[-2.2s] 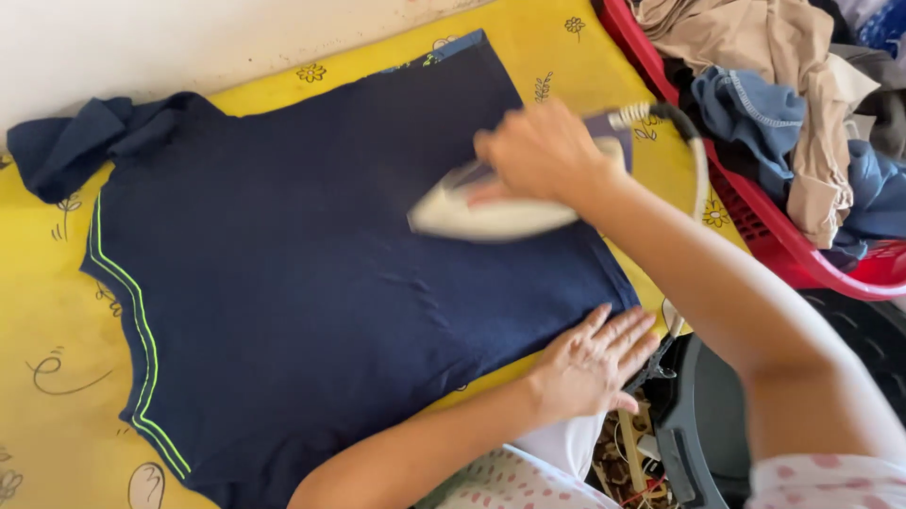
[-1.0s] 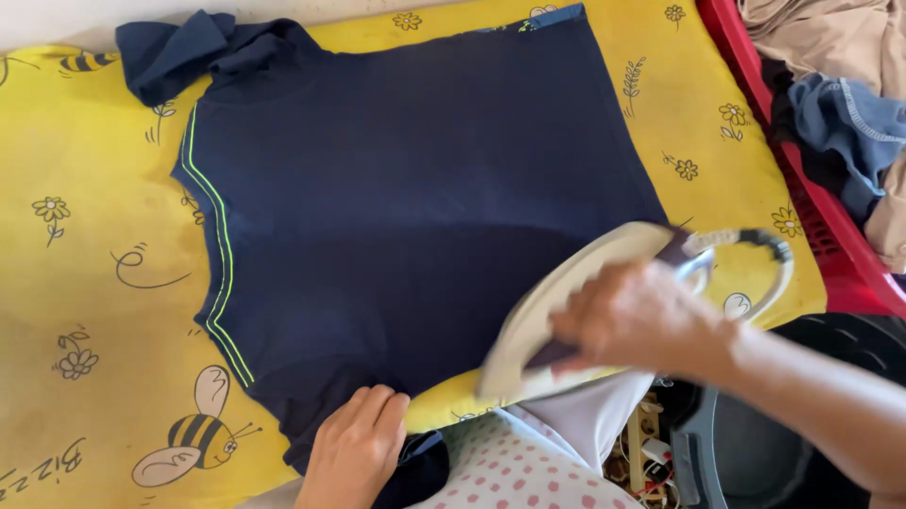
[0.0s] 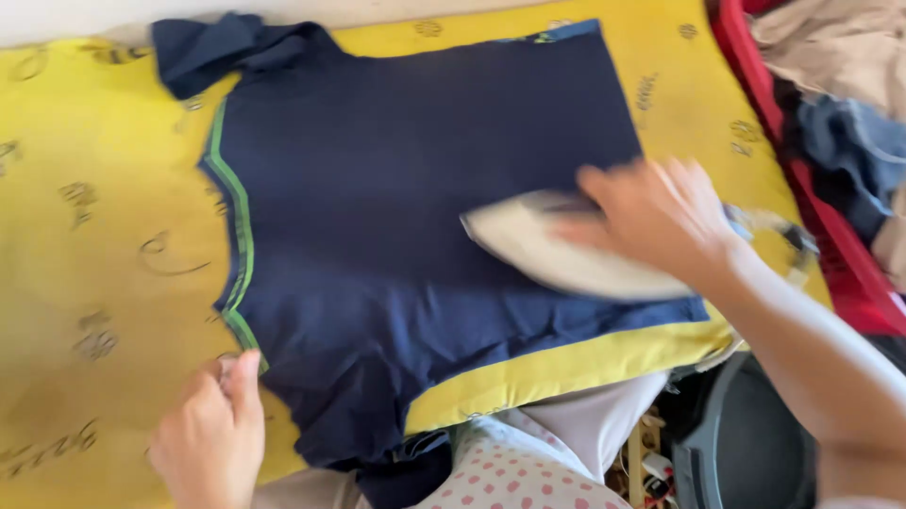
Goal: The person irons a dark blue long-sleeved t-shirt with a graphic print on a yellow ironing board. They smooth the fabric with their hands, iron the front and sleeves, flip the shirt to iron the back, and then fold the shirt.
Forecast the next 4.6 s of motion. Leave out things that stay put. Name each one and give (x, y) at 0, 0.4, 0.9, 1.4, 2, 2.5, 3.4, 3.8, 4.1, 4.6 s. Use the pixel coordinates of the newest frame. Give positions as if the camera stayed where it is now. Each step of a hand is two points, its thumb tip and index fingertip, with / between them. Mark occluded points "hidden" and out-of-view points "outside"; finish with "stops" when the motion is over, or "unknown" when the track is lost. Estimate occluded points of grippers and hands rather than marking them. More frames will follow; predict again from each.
white and purple clothes iron: (602, 247) (475, 266) (454, 260) (317, 307) (467, 279) (526, 331) (305, 200) (244, 187) (307, 246) (317, 272)
dark blue long-sleeved t-shirt: (432, 212) (415, 206) (390, 211) (348, 224) (346, 238) (371, 237) (273, 281) stops
left hand: (260, 357)/(242, 383) (258, 363)/(246, 389) (223, 367)/(160, 348) (232, 399)/(149, 362) (222, 403)/(118, 377) (375, 434)/(379, 443) (304, 340)/(217, 308) (295, 339)/(213, 309) (291, 339)/(214, 308) (287, 412)/(232, 384)
right hand: (545, 229)/(605, 202) (416, 291)/(460, 247) (393, 270)/(430, 227) (248, 336)/(280, 289) (420, 304)/(457, 254) (484, 385)/(517, 332) (232, 190)/(281, 143) (160, 177)/(208, 133) (235, 244)/(283, 197) (253, 282)/(298, 233)

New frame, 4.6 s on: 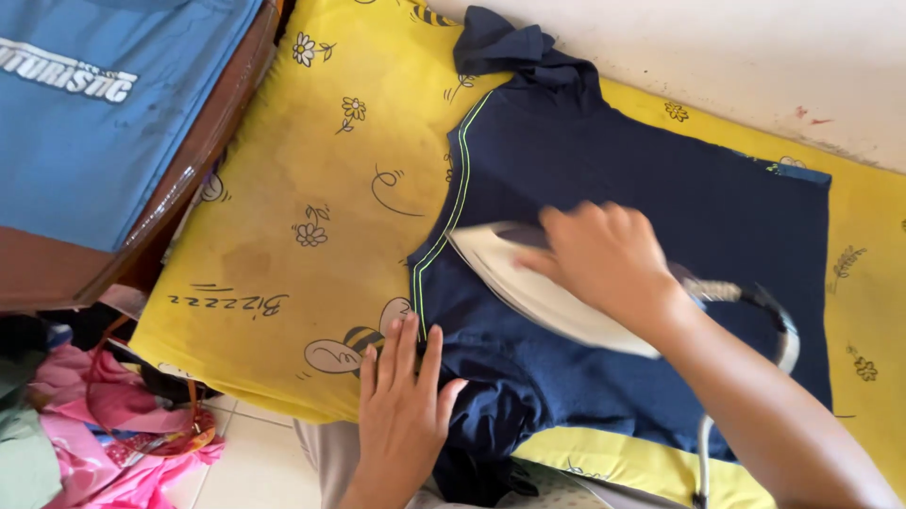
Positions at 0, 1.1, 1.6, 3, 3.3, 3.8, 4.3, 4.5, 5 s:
white and purple clothes iron: (566, 280) (741, 411) (765, 243) outside outside outside outside stops
dark blue long-sleeved t-shirt: (623, 269) (619, 269) (612, 276) (612, 276) (612, 276) (612, 276) (609, 275) (633, 282) (638, 217)
left hand: (463, 379)/(437, 332) (449, 404)/(438, 382) (579, 139)/(579, 113) (710, 169)/(710, 130) (707, 167)/(708, 133) (524, 371)/(565, 318) (480, 460)/(493, 452) (504, 457)/(493, 467) (504, 128)/(510, 168)
right hand: (511, 261)/(561, 238) (624, 416)/(667, 379) (654, 219)/(690, 198) (807, 149)/(862, 151) (771, 248)/(825, 252) outside outside/(811, 472) (847, 476)/(842, 469) (859, 280)/(870, 270)

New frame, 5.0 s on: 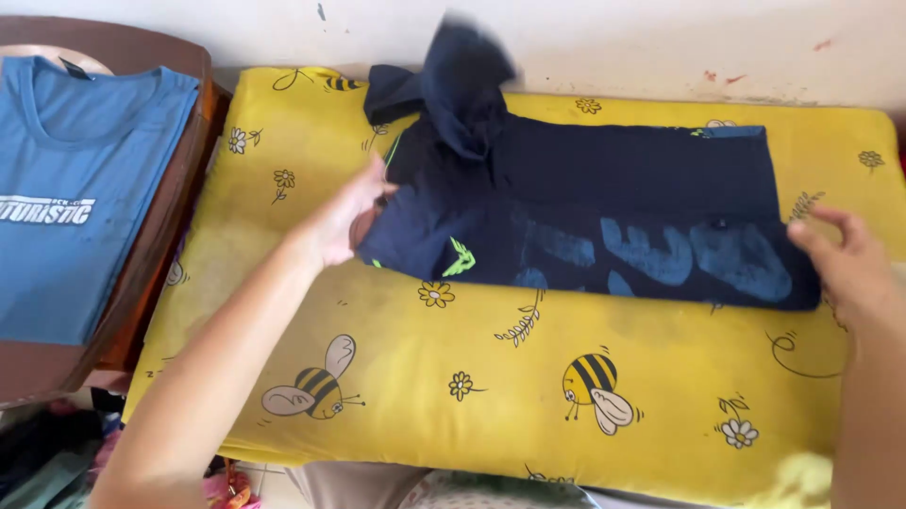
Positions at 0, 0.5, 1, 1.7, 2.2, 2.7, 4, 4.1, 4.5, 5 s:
white and purple clothes iron: outside outside outside outside outside (904, 303) (410, 292) (388, 290) (396, 292) (790, 282)
dark blue long-sleeved t-shirt: (566, 212) (572, 216) (572, 222) (581, 214) (581, 214) (581, 214) (532, 217) stops
left hand: (385, 166)/(407, 198) (377, 302)/(383, 241) (379, 304)/(375, 253) (551, 339)/(575, 276) (432, 349)/(453, 306) (392, 315)/(438, 298) (341, 322)/(338, 291) (344, 319)/(329, 285) (342, 320)/(326, 283) (347, 308)/(327, 272)
right hand: (796, 226)/(810, 213) (775, 288)/(806, 256) (777, 292)/(789, 282) (613, 324)/(631, 268) (847, 309)/(876, 288) (857, 283)/outside (436, 305)/(460, 267) (432, 302)/(458, 266) (436, 308)/(456, 267) (760, 255)/(833, 261)

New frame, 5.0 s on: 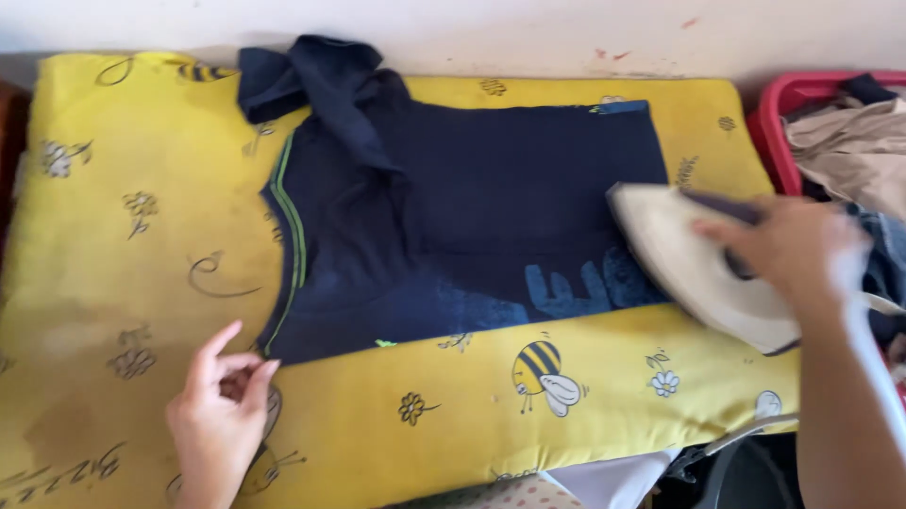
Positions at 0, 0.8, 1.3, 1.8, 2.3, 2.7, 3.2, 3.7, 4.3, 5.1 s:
white and purple clothes iron: (722, 262) (640, 276) (763, 298) (752, 232) stops
dark blue long-sleeved t-shirt: (460, 219) (472, 211) (469, 214) (469, 214) (462, 212) (467, 210) (467, 214) (485, 215) (503, 212) (513, 215)
left hand: (269, 361)/(234, 324) (274, 357)/(239, 319) (278, 353)/(257, 296) (376, 308)/(365, 258) (372, 306)/(362, 257) (373, 305)/(365, 258) (364, 297)/(354, 249) (334, 298)/(304, 231) (337, 313)/(357, 312) (519, 283)/(524, 238)
right hand: (680, 231)/(733, 227) (609, 261)/(663, 244) (747, 240)/(811, 255) (477, 135)/(482, 99) (451, 3)/outside (469, 37)/(465, 40) (474, 23)/(457, 13) unknown

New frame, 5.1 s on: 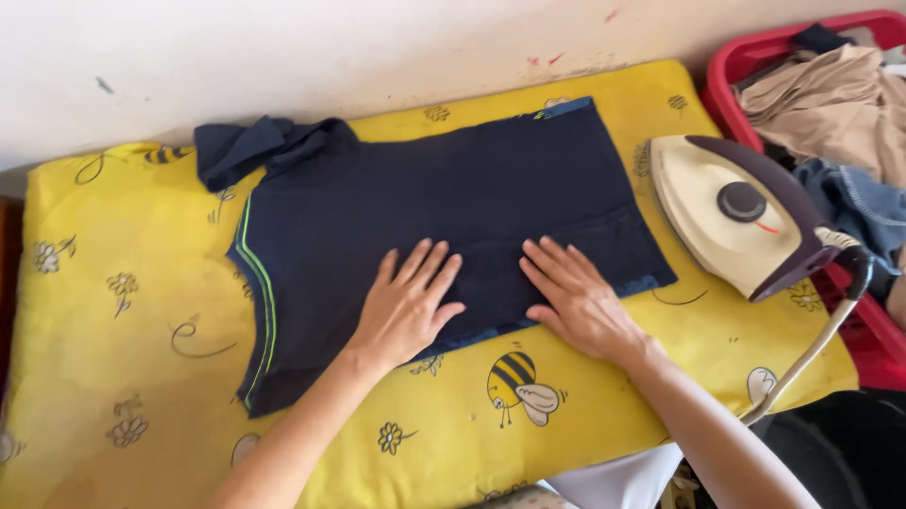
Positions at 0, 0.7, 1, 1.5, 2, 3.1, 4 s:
white and purple clothes iron: (739, 212) (733, 212) (640, 229) (452, 296) (587, 224) (771, 228) (757, 225)
dark blue long-sleeved t-shirt: (439, 240) (439, 240) (423, 245) (399, 243) (398, 255) (439, 232) (436, 237)
left hand: (460, 304)/(459, 260) (348, 333)/(321, 284) (297, 350)/(281, 360) (284, 360)/(260, 376) (278, 362)/(256, 374) (525, 304)/(526, 251) (461, 320)/(445, 265)
right hand: (532, 302)/(529, 257) (723, 180)/(766, 142) (616, 218)/(662, 201) (399, 322)/(419, 278) (541, 206)/(591, 188) (616, 214)/(642, 211) (710, 167)/(764, 171)

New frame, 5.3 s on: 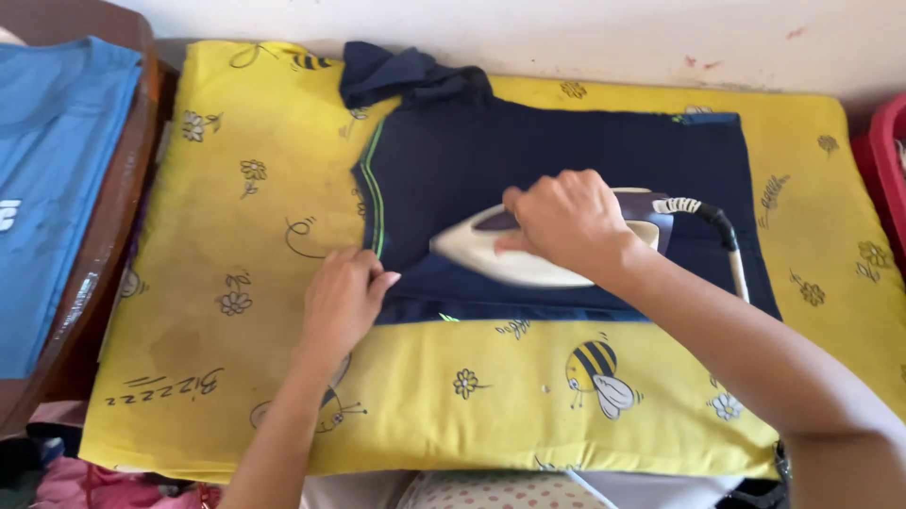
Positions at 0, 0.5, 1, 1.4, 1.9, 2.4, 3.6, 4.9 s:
white and purple clothes iron: (552, 240) (504, 272) (493, 276) (525, 270) (857, 286) (901, 275) (901, 275) hidden
dark blue long-sleeved t-shirt: (545, 191) (536, 205) (539, 205) (552, 202) (552, 202) (552, 202) (560, 288) (560, 332)
left hand: (394, 280)/(376, 283) (351, 309)/(335, 308) (349, 323)/(335, 304) (394, 315)/(389, 279) (438, 332)/(442, 275) (373, 318)/(424, 283) (452, 163)/(424, 119) (346, 242)/(358, 216)
right hand: (504, 254)/(521, 216) (461, 294)/(471, 253) (448, 313)/(462, 267) (483, 278)/(501, 238) (807, 228)/(880, 237) (746, 277)/(781, 285) (711, 197)/(697, 171) (454, 328)/(435, 308)

